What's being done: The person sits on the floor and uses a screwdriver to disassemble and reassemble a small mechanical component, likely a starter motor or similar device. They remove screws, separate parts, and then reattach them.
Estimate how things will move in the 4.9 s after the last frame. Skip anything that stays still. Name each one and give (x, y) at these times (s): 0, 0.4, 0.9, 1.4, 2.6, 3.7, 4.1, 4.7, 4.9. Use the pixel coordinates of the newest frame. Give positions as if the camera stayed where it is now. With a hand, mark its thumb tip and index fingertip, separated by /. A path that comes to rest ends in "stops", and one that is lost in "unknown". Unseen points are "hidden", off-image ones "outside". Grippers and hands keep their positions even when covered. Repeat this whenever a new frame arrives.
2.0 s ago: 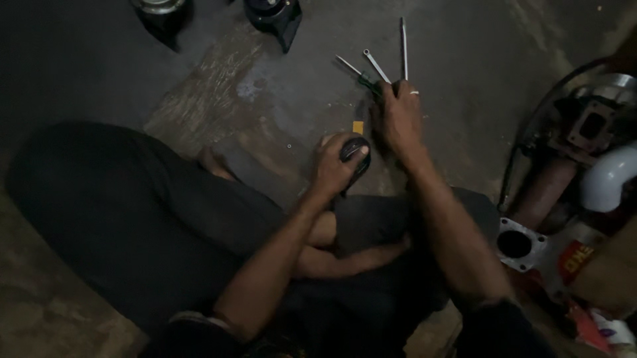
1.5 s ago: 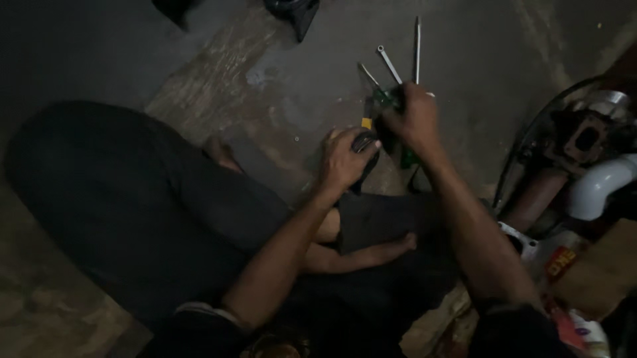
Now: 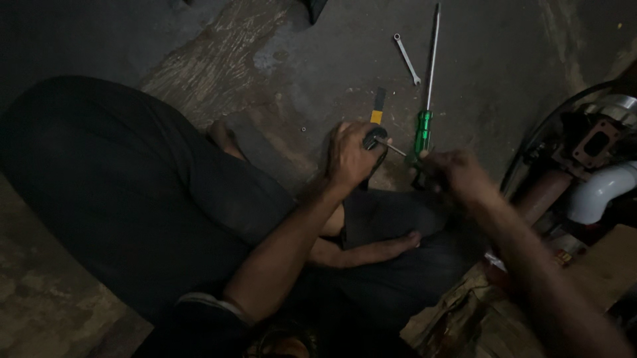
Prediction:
short green-handled screwdriver: (414, 160) (414, 164) (413, 164) (413, 160) (407, 163) (406, 161) (409, 160) (406, 150) (399, 149)
left hand: (387, 142)/(378, 130) (390, 143)/(379, 133) (390, 144)/(382, 136) (387, 144)/(379, 134) (389, 142)/(379, 134) (387, 143)/(379, 135) (384, 143)/(372, 132) (385, 133)/(379, 124) (386, 129)/(379, 117)
right hand: (425, 157)/(426, 182) (416, 176)/(421, 160) (422, 196)/(422, 159) (413, 180)/(419, 147) (413, 175)/(420, 157) (409, 168)/(415, 160) (418, 184)/(421, 158) (410, 164)/(411, 142) (403, 145)/(403, 156)

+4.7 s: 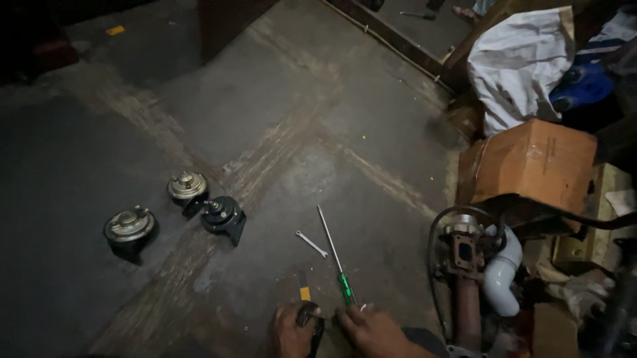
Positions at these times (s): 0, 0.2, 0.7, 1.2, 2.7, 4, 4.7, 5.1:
right hand: (347, 332)/(339, 311) (339, 316)/(344, 325) (341, 315)/(347, 317) (346, 320)/(337, 309) (346, 330)/(336, 309) (336, 318)/(335, 322) (331, 322)/(332, 316) (335, 331)/(330, 312)

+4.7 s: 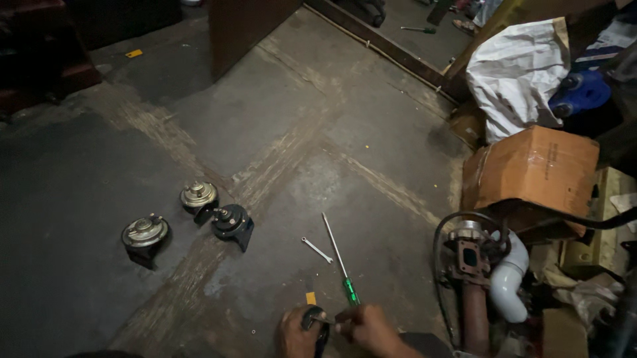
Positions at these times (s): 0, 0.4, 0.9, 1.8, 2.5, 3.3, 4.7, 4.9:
short green-handled screwdriver: (339, 324) (339, 323) (342, 329) (340, 337) (338, 337) (337, 341) (340, 348) (341, 348)
black and chrome vehicle horn: (315, 323) (314, 322) (313, 328) (312, 335) stops
left hand: (325, 313)/(315, 306) (325, 312)/(315, 307) (320, 322)/(311, 315) (320, 328)/(313, 321) stops
right hand: (340, 328)/(341, 322) (344, 338)/(338, 319) (340, 325)/(340, 329) (353, 351)/(351, 334) (337, 347)/(347, 345) (335, 341)/(348, 354) (356, 357)/(360, 355) (362, 356)/(364, 351)

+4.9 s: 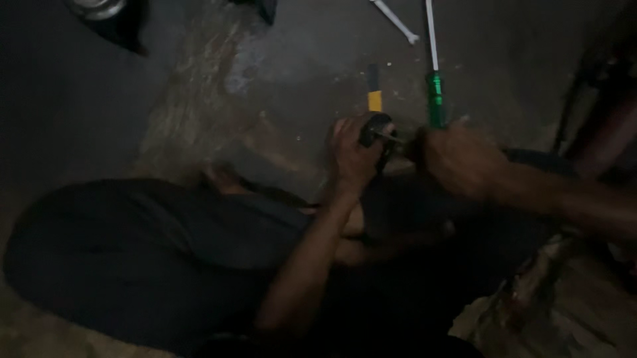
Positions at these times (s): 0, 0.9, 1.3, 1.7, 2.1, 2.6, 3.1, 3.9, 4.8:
short green-handled screwdriver: (411, 145) (412, 151) (412, 152) (413, 158) (414, 150) (431, 113) (371, 153) (400, 147) (384, 138)
black and chrome vehicle horn: (376, 135) (376, 136) (377, 136) (376, 138) (375, 138) (370, 140) (346, 171) (371, 171) (357, 152)
left hand: (389, 125)/(380, 116) (393, 131)/(386, 121) (392, 130)/(383, 120) (384, 137)/(379, 122) (387, 132)/(381, 122) (393, 128)/(378, 110) (378, 145)/(354, 122) (299, 126)/(300, 116) (366, 136)/(362, 125)
right hand: (436, 159)/(440, 152) (432, 172)/(426, 162) (423, 164)/(429, 158) (442, 175)/(448, 182) (417, 139)/(429, 162) (429, 112)/(431, 126) (364, 169)/(365, 147) (388, 162)/(386, 153) (380, 132)/(375, 120)

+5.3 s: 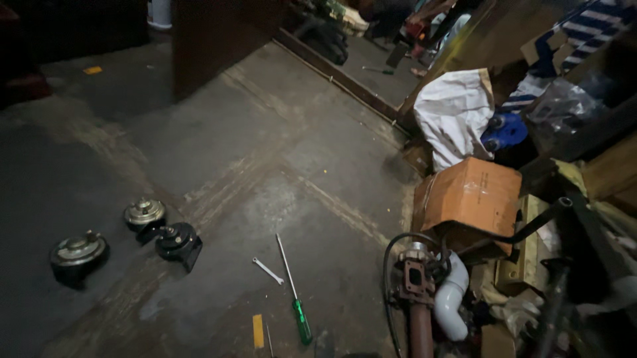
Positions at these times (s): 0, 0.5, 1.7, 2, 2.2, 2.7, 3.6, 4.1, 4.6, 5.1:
short green-handled screwdriver: (271, 350) (278, 352) (262, 347) outside outside (259, 352) (250, 346) outside outside outside
right hand: (273, 340)/(270, 336) (274, 332)/(270, 332) outside/(270, 341) outside/(280, 357) outside/(287, 339) (267, 349)/(274, 325) (251, 346)/(250, 315) outside/(274, 346) outside outside

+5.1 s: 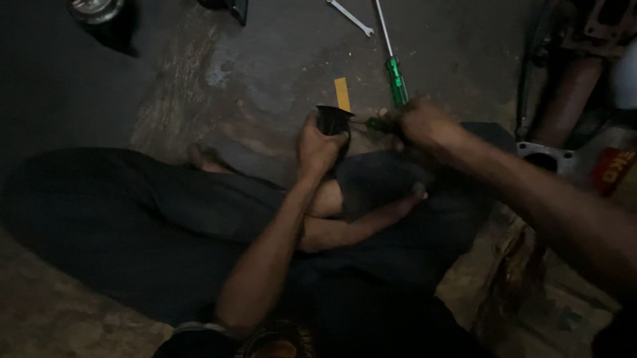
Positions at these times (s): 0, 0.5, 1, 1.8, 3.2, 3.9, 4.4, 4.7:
short green-handled screwdriver: (375, 124) (375, 116) (374, 120) (373, 116) (368, 114) (368, 111) (370, 113) (371, 107)
left hand: (345, 134)/(327, 115) (346, 131)/(325, 114) (343, 130)/(325, 113) (344, 128)/(324, 112) (343, 128)/(318, 107) (344, 127)/(323, 110) (344, 126)/(323, 103) (346, 123)/(324, 99)
right hand: (383, 120)/(389, 132) (394, 111)/(410, 88) (392, 119)/(424, 89) (392, 118)/(416, 90) (388, 116)/(408, 82) (388, 108)/(410, 75) (391, 107)/(414, 77) (388, 101)/(414, 72)

